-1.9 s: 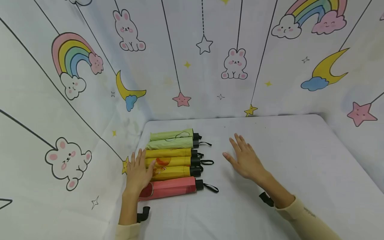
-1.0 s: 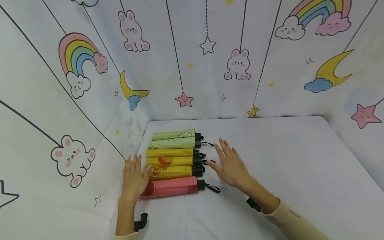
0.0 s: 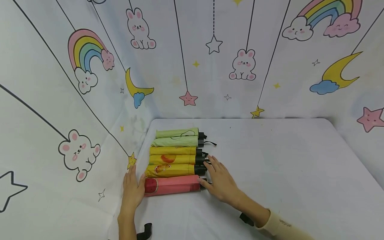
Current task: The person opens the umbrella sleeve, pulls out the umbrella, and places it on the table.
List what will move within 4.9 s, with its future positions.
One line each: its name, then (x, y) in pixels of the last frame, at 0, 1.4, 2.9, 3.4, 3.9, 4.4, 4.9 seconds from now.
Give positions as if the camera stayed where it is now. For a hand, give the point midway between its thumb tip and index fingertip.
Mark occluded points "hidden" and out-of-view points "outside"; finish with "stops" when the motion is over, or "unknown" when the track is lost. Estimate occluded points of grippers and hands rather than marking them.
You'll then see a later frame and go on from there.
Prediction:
black and pink folded umbrella: (203, 183) (204, 186) (202, 188) (205, 188) (208, 186) (211, 185) (213, 185)
left hand: (139, 171) (142, 184) stops
right hand: (203, 171) (205, 189) (204, 187) (210, 187) (218, 186) (223, 185) (228, 185)

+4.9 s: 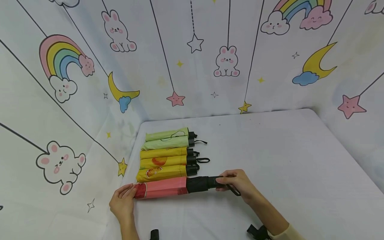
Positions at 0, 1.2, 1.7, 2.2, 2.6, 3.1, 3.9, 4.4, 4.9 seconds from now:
black and pink folded umbrella: (203, 183) (208, 183) (211, 183) (215, 182) (219, 182) (224, 182) (232, 185) (234, 187) (235, 188)
right hand: (218, 182) (228, 182) (234, 181) (242, 181) (249, 182) (256, 182) (267, 183) stops

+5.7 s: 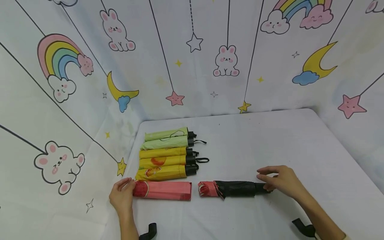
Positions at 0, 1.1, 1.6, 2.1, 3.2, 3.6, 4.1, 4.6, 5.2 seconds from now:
left hand: (131, 180) (134, 171) (135, 171) (134, 171) (133, 173) (131, 174) (130, 175) stops
right hand: (259, 175) (209, 166) (197, 167) (195, 172) (190, 168) (187, 167) (186, 167) (188, 165) (192, 162)

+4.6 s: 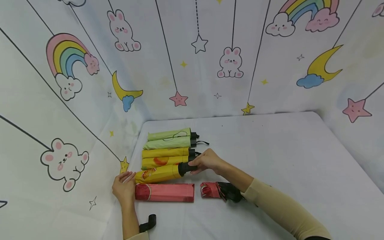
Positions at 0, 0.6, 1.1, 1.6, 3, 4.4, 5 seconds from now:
black and yellow folded umbrella: (187, 167) (189, 165) (192, 163) (194, 162) (200, 162) (207, 163) (210, 162)
right hand: (190, 166) (194, 162) (200, 160) (204, 159) (219, 158) (232, 160) (236, 161)

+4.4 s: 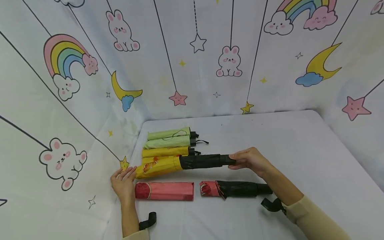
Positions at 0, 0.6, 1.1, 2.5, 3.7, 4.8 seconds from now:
yellow sleeve with orange-slice print: (158, 167) (159, 166) (159, 167) (161, 173) stops
black and yellow folded umbrella: (206, 161) (209, 161) (212, 162) (229, 167) (229, 174) (226, 175)
left hand: (128, 170) (127, 170) (127, 170) (129, 170) (128, 170) (133, 163)
right hand: (230, 159) (235, 160) (241, 161) (259, 168) (258, 173) (250, 161)

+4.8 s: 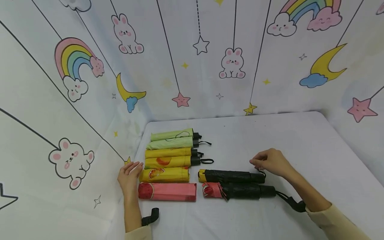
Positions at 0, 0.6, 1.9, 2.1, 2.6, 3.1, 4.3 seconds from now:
left hand: (137, 164) (138, 161) (141, 158) stops
right hand: (253, 163) (233, 157) (209, 152) (206, 152) (202, 154) (199, 157) (199, 163)

